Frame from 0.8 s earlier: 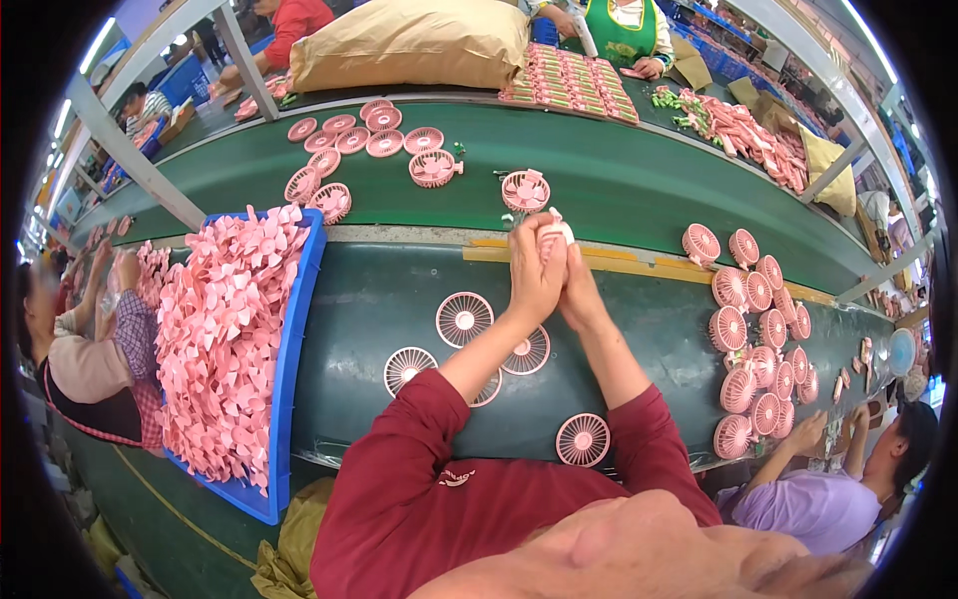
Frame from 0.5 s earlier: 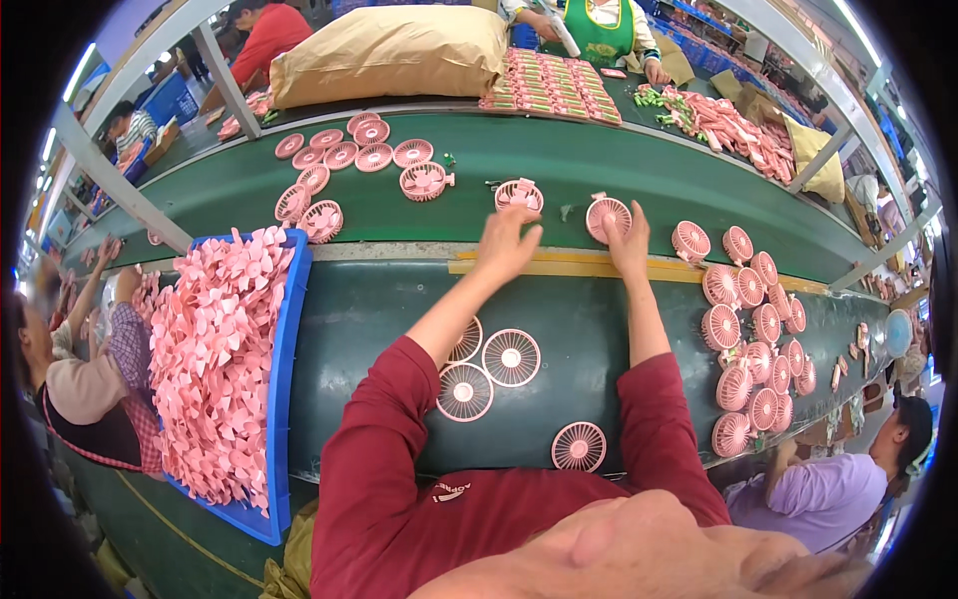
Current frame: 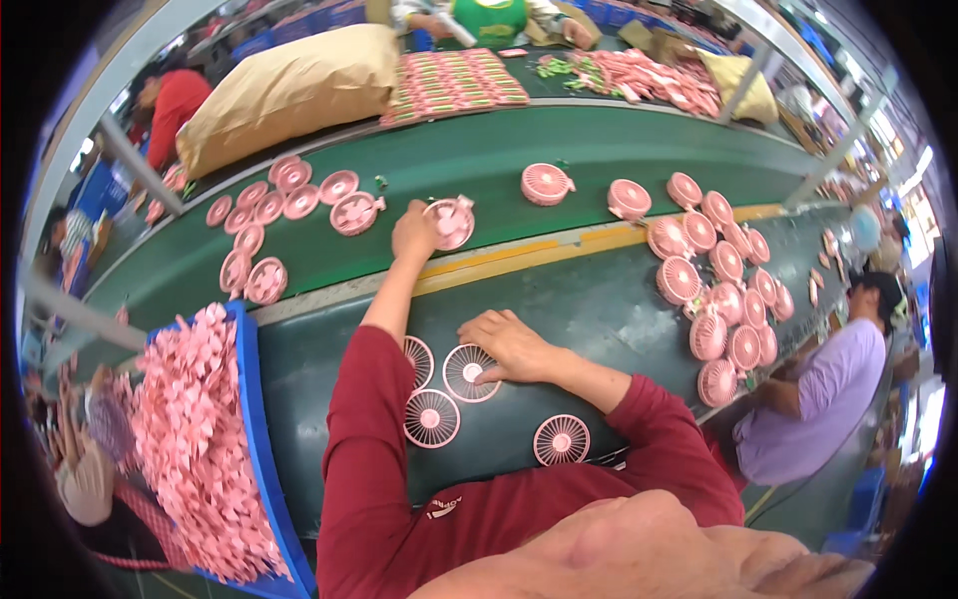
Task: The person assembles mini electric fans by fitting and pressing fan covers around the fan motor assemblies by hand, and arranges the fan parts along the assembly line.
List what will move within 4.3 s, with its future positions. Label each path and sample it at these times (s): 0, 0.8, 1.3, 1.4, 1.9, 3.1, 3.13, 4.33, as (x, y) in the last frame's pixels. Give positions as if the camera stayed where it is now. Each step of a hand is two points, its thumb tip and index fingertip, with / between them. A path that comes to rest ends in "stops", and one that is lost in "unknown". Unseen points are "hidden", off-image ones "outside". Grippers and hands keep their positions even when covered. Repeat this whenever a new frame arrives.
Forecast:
pink fan motor assembly: (448, 223) (450, 299) (459, 297) (458, 299) (466, 294) (473, 288) (475, 289) (629, 169)
round pink fan cover: (472, 373) (440, 293) (446, 294) (446, 295) (455, 291) (469, 287) (472, 287) (629, 168)
left hand: (430, 213)/(421, 213) (403, 263)/(440, 254) (397, 267)/(425, 254) (395, 268)/(423, 255) (394, 271)/(423, 253) (409, 277)/(415, 260) (407, 278)/(414, 261) (478, 298)/(473, 281)
right hand: (482, 383)/(464, 342) (435, 329)/(428, 278) (429, 327)/(422, 270) (429, 326)/(424, 269) (431, 318)/(422, 269) (437, 300)/(425, 256) (435, 300)/(424, 256) (580, 217)/(588, 189)

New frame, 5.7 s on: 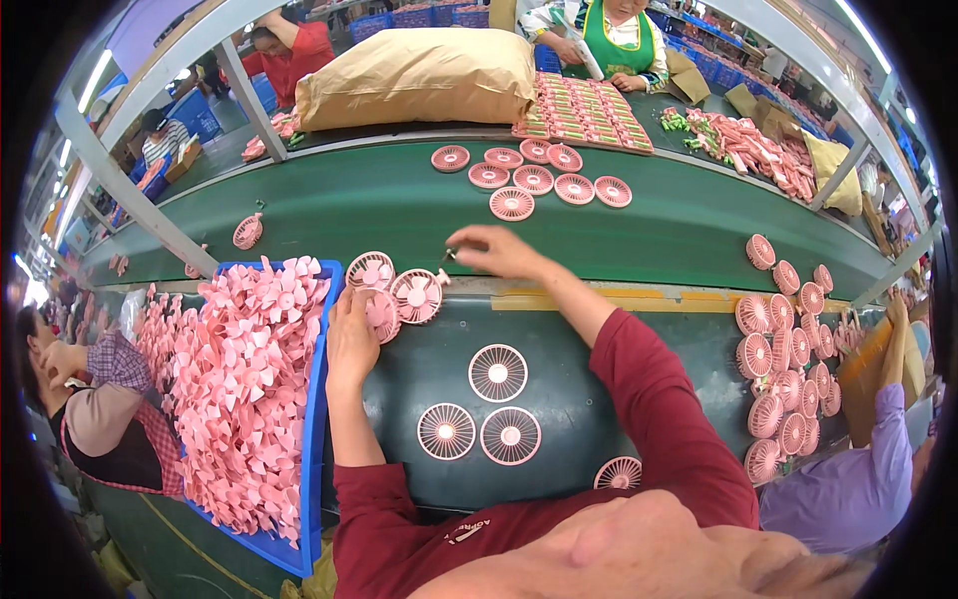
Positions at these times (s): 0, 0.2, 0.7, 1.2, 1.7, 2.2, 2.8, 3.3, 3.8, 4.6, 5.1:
pink fan motor assembly: (377, 314) (377, 322) (377, 338) stops
round pink fan cover: (451, 157) (451, 157) (451, 157) (451, 157) (451, 157) (451, 157) (451, 157) (451, 157) (611, 222) (568, 241) (561, 326)
round pink fan cover: (488, 175) (488, 175) (488, 175) (488, 175) (488, 175) (488, 175) (541, 178) (554, 266) (575, 374) stops
round pink fan cover: (533, 180) (533, 180) (548, 180) (573, 294) (565, 362) stops
round pink fan cover: (536, 150) (536, 150) (536, 150) (546, 256) (528, 322) (528, 322) (528, 322) (528, 322) (528, 322) (528, 322) (529, 340)
round pink fan cover: (563, 157) (563, 157) (577, 161) (572, 190) (564, 231) stops
round pink fan cover: (573, 189) (573, 189) (573, 189) (573, 189) (640, 220) (597, 258) (544, 286) (544, 286) (544, 286) (544, 286) (534, 334)
round pink fan cover: (612, 190) (612, 190) (612, 190) (612, 190) (659, 198) (601, 230) hidden hidden (574, 269) (552, 264) (577, 347)
left hand: (362, 322)/(368, 294) (405, 313)/(401, 290) (506, 319)/(509, 310) (495, 305)/(494, 277) (506, 303)/(503, 275) (501, 305)/(498, 277) (499, 305)/(496, 277) (491, 302)/(489, 275) (486, 302)/(485, 278) (496, 299)/(493, 273) (514, 323)/(521, 309)
right hand: (457, 258)/(449, 246) (528, 193)/(527, 173) (548, 185)/(553, 166) (566, 279)/(570, 272) (637, 212)/(647, 189) (605, 245)/(602, 239) (526, 191)/(536, 164) (577, 277)/(582, 272) (604, 236)/(617, 211) (555, 254)/(556, 227) (561, 314)/(544, 300)

